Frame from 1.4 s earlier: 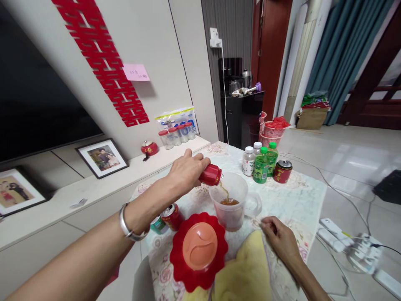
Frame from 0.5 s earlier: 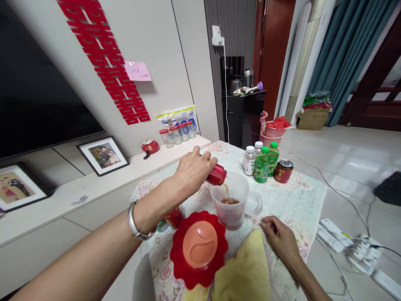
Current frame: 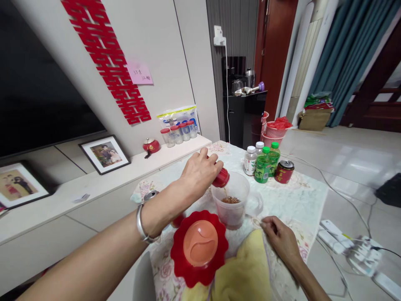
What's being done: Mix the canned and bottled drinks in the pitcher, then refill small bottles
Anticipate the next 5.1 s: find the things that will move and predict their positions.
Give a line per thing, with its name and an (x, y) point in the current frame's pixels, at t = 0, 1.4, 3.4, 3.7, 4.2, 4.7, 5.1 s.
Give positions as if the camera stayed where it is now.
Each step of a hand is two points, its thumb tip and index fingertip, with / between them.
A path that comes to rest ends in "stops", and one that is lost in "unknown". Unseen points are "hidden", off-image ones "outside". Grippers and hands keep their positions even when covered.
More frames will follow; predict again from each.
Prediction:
red drink can: (219, 176) (206, 172) (165, 195) stops
red can with black rim: (284, 171) (284, 171) (284, 171) (284, 171) (284, 172) (285, 216) (246, 255)
left hand: (212, 169)/(215, 170) (204, 184)/(206, 166) (171, 213)/(175, 202) (172, 209)/(177, 199) (178, 214)/(186, 202) (221, 270)/(229, 242) (255, 288)/(218, 232)
right hand: (263, 222)/(263, 224) (262, 224)/(263, 224) (271, 211)/(274, 209) (280, 184)/(292, 179) (275, 170)/(291, 162) (282, 219)/(288, 192) (244, 278)/(250, 206)

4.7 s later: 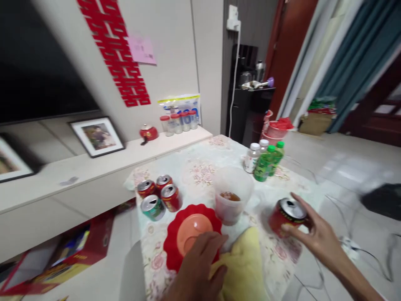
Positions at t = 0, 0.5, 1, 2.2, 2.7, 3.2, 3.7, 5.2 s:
red can with black rim: (287, 218) (248, 258) (221, 237) (208, 179) (208, 177) (209, 174) (213, 172) (219, 173)
left hand: (218, 268)/(229, 240) (253, 289)/(220, 230) (227, 246)/(205, 214) (200, 194)/(207, 175) (198, 189)/(206, 174) (200, 184)/(205, 171) (204, 181)/(211, 169) (226, 181)/(213, 173)
right hand: (285, 221)/(292, 194) (247, 282)/(256, 207) (218, 269)/(236, 208) (266, 217)/(264, 214) stops

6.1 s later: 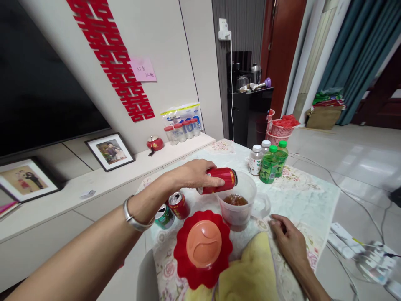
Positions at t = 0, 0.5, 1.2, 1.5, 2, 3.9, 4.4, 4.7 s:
red can with black rim: (219, 181) (188, 168) (181, 175) (184, 180) (188, 188) (185, 189) stops
green tea bottle: (269, 166) (269, 166) (269, 166) (269, 166) (268, 166) outside (251, 289) (246, 290)
green bottle cap: (273, 149) (273, 149) (273, 149) (273, 149) (273, 148) (260, 270) (251, 255) (243, 254)
left hand: (225, 183)/(216, 178) (195, 176)/(195, 164) (187, 178)/(181, 164) (187, 185)/(185, 171) (190, 187)/(187, 177) unknown
right hand: (272, 220)/(271, 218) (271, 221)/(272, 219) (271, 221)/(273, 220) (271, 220)/(272, 219) (276, 155)/(276, 152) (238, 277)/(261, 281) (237, 265)/(238, 261) (236, 264)/(239, 268)

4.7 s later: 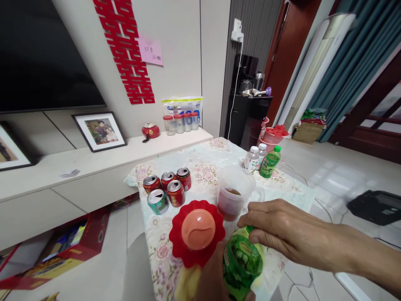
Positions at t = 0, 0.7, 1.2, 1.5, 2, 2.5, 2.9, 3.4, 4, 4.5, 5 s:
green tea bottle: (242, 264) (240, 261) (235, 254) (231, 250) (209, 225) (201, 186) (201, 182) (201, 179) (200, 177) stops
green bottle cap: (252, 228) (255, 227) (251, 220) (254, 217) (291, 184) (269, 212) stops
right hand: (247, 235)/(245, 241) (259, 232)/(245, 240) (257, 223)/(245, 227) (262, 221)/(245, 217) (293, 184)/(291, 180) (271, 209)/(270, 207) (269, 210)/(267, 207) stops

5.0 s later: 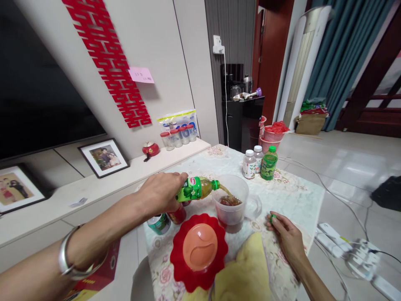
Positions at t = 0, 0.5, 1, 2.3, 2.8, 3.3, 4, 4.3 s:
green tea bottle: (192, 189) (192, 184) (192, 177) (208, 188) (208, 234) (211, 249) (207, 257) (198, 261)
green bottle cap: (273, 218) (273, 219) (273, 219) (272, 221) (256, 209) (230, 225) (220, 232) (214, 232)
left hand: (180, 207)/(183, 188) (174, 193)/(184, 180) (189, 176)/(196, 175) (193, 201)/(204, 177) (208, 257)/(211, 229) (205, 270)/(211, 229) (198, 275)/(203, 237) (201, 278)/(202, 237)
right hand: (272, 217)/(271, 214) (272, 217)/(270, 214) (271, 217)/(270, 214) (273, 219)/(271, 216) (259, 217)/(253, 202) (230, 226)/(224, 220) (219, 231)/(224, 241) (209, 237)/(207, 235)

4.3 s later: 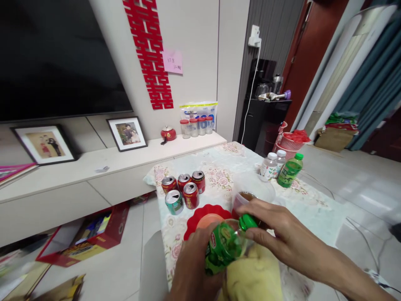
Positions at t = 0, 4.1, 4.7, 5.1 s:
green tea bottle: (224, 246) (207, 186) stops
green bottle cap: (247, 222) (207, 169) stops
green tea bottle: (289, 171) (247, 266) (244, 261) (242, 258)
left hand: (220, 262)/(224, 225) (247, 283)/(240, 251) (250, 292)/(243, 247) (242, 290)/(236, 247)
right hand: (243, 226)/(238, 224) (244, 227)/(253, 240) (250, 227)/(256, 234) (249, 227)/(257, 235)

